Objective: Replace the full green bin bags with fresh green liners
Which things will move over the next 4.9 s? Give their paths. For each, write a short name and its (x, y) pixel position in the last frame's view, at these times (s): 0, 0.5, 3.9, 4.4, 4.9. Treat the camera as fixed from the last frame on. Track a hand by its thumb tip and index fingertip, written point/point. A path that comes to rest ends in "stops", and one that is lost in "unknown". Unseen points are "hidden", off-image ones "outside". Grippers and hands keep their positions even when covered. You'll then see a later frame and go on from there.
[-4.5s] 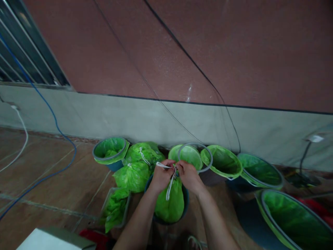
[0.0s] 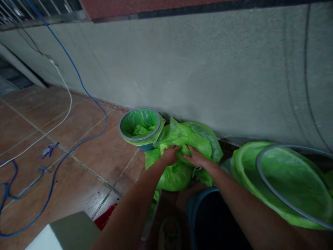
full green bin bag with white drawstring: (181, 141) (183, 148) stops
bunch of spare green liners: (155, 200) (155, 200) (149, 196) (147, 199) (144, 201)
clear plastic box: (151, 212) (151, 212) (151, 212) (145, 212) (140, 210)
left hand: (177, 158)/(181, 147) (143, 185)/(141, 177) (157, 189)/(154, 186) (164, 206)/(164, 195) unknown
right hand: (185, 155)/(188, 145) (190, 158)/(194, 151) unknown

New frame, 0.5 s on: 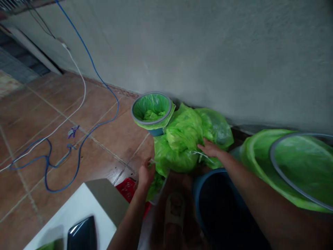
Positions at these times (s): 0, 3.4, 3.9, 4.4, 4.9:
bunch of spare green liners: (155, 186) (157, 177) (154, 178) (153, 180) (151, 182)
clear plastic box: (158, 191) (158, 191) (153, 187) (150, 185) (146, 184)
left hand: (153, 165)/(151, 159) (164, 170)/(162, 167) (170, 184)/(171, 176) unknown

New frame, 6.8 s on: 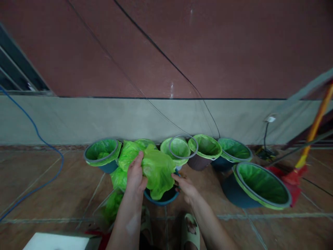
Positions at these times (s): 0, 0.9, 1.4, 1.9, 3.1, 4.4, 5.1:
fresh green bin liner: (158, 172) (175, 160) (170, 171) (167, 173) (179, 174) (177, 186) (179, 193)
left hand: (144, 151)/(148, 152) (138, 152)/(133, 148) (179, 166)/(180, 161) (168, 153)/(169, 153) (180, 169)/(182, 164) (154, 152)/(152, 145) (173, 159)/(174, 151)
right hand: (171, 174)/(175, 171) (223, 158)/(229, 157) (179, 158)/(178, 159) (169, 170)/(170, 156) (197, 156)/(197, 159) (220, 154)/(232, 148) (179, 161)/(177, 155)

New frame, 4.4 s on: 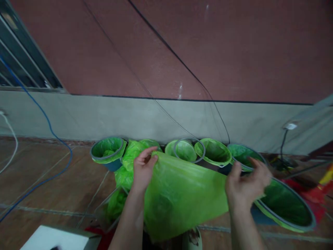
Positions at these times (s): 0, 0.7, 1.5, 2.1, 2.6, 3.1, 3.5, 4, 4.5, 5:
fresh green bin liner: (182, 194) (184, 203) (204, 193) (212, 193) (218, 192) (209, 183) (207, 193) (188, 183) (178, 183) (175, 195)
left hand: (159, 156)/(157, 148) (179, 165)/(180, 156) (169, 175)/(177, 168) (170, 182)/(172, 170) (191, 182)/(189, 182) (149, 151)/(151, 153) (167, 159)/(167, 164) (141, 149)/(142, 153) (152, 157)/(150, 156) (179, 168)/(183, 169)
right hand: (233, 164)/(247, 158) (185, 168)/(184, 160) (256, 159)/(251, 160) (288, 168)/(280, 167) (290, 168)/(285, 168) (309, 177)/(299, 175) (291, 174)/(288, 176) (261, 166)/(260, 167) (239, 167)/(245, 164) (182, 164)/(181, 163)

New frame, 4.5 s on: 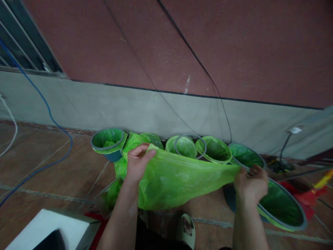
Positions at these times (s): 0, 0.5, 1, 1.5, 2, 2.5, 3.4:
fresh green bin liner: (180, 179) (178, 191) (193, 182) (222, 182) (231, 175) (222, 164) (180, 154)
left hand: (156, 152)/(154, 151) (183, 164)/(186, 166) (175, 175)/(181, 177) (177, 194)/(179, 196) (169, 178)/(169, 179) (165, 158)/(165, 159) (127, 148)/(125, 147)
right hand: (242, 168)/(249, 164) (186, 160)/(185, 160) (230, 155)/(231, 155) (293, 168)/(291, 171) (328, 187)/(330, 190) (317, 185)/(319, 187) (229, 165)/(230, 165)

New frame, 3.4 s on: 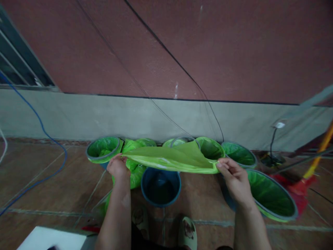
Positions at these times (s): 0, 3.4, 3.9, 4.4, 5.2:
fresh green bin liner: (172, 157) (209, 164) (192, 159) (185, 171) (214, 164)
left hand: (121, 156)/(119, 154) (163, 157)/(162, 154) (160, 155)/(159, 151) (158, 157)/(158, 153) (152, 154)/(155, 142)
right hand: (216, 164)/(217, 164) (269, 165)/(240, 158) (234, 156)/(234, 149) (220, 163)/(214, 160) (324, 205)/(292, 177)

